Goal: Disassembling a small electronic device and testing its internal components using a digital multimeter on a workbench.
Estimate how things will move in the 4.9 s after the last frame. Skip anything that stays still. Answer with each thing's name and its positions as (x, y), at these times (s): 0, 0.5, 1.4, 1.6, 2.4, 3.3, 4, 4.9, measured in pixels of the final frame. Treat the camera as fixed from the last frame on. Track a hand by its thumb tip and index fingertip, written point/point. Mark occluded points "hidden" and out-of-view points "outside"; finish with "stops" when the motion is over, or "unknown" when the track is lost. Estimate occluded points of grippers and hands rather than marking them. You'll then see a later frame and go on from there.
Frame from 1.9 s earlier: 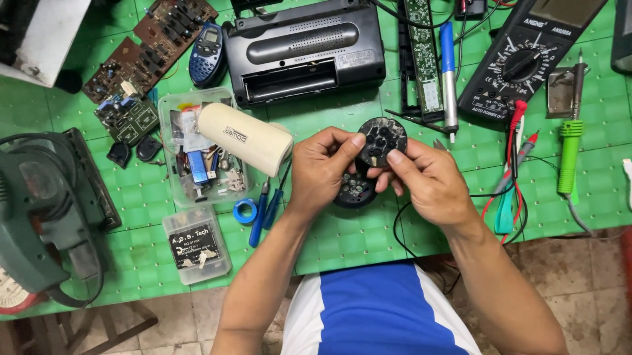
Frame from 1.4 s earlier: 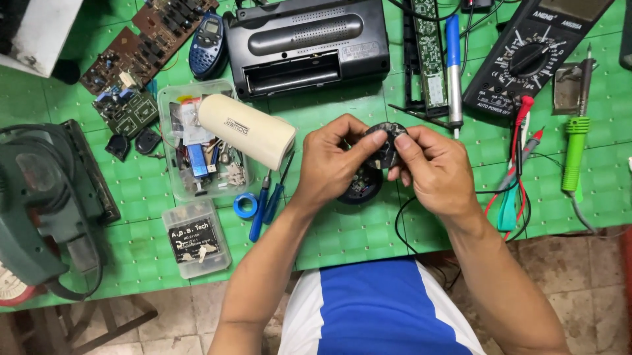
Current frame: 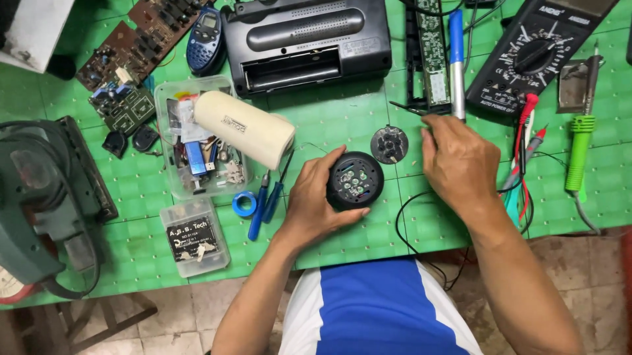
right hand: (426, 133)/(422, 122) (420, 127)/(424, 123) (417, 131)/(430, 124) (417, 131)/(428, 123) (419, 133)/(427, 120) (409, 131)/(407, 117) (412, 126)/(408, 122) (433, 117)/(421, 109)

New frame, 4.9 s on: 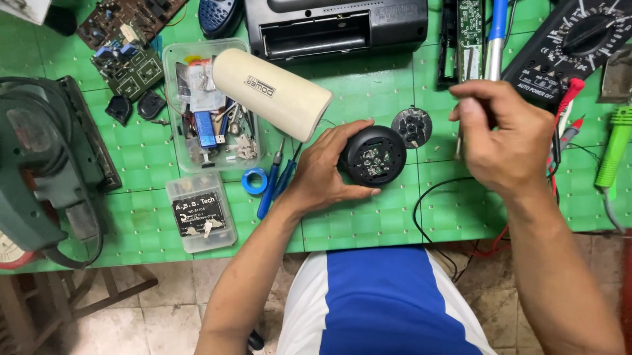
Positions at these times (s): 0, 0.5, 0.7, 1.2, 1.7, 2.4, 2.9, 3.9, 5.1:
thin metal precision screwdriver: (461, 133) (487, 133) (470, 145) (457, 153) (464, 144) (450, 140) (447, 140) (486, 114) (445, 152)
left hand: (380, 191)/(369, 124) (380, 191)/(367, 124) (381, 190)/(366, 123) (376, 191)/(369, 122) (376, 189)/(364, 116) (378, 191)/(364, 120) (378, 192)/(364, 119) (360, 163)/(364, 117) (383, 190)/(364, 118)
right hand: (469, 98)/(455, 89) (488, 133)/(473, 129) (461, 145)/(449, 143) (414, 161)/(417, 156) (420, 159)/(420, 153) (423, 158)/(422, 152) (424, 159)/(423, 153) (449, 129)/(440, 121) (414, 157)/(413, 153)

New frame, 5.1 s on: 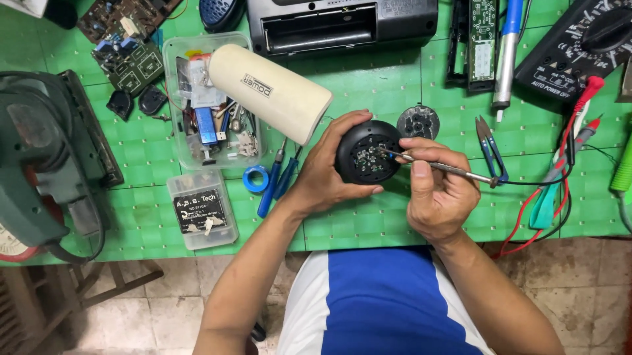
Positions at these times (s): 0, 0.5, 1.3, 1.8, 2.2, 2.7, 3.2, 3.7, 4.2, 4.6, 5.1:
round black button cover: (418, 124) (418, 124) (418, 124) (418, 124) (415, 131) (366, 153) (363, 152) (362, 153) (361, 152) (367, 154) (368, 154)
thin metal precision screwdriver: (442, 168) (442, 168) (475, 113) (449, 131) stops
left hand: (384, 191)/(366, 116) (380, 193)/(365, 115) (378, 186)/(360, 113) stops
right hand: (417, 158)/(416, 154) (415, 158)/(412, 155) (456, 121)/(478, 150) (410, 141)/(444, 119) (421, 136)/(437, 119) (359, 164)/(360, 167) (352, 175)/(354, 160) (352, 169)/(361, 151) (369, 162)/(374, 133) (357, 163)/(379, 131) (351, 164)/(386, 125)

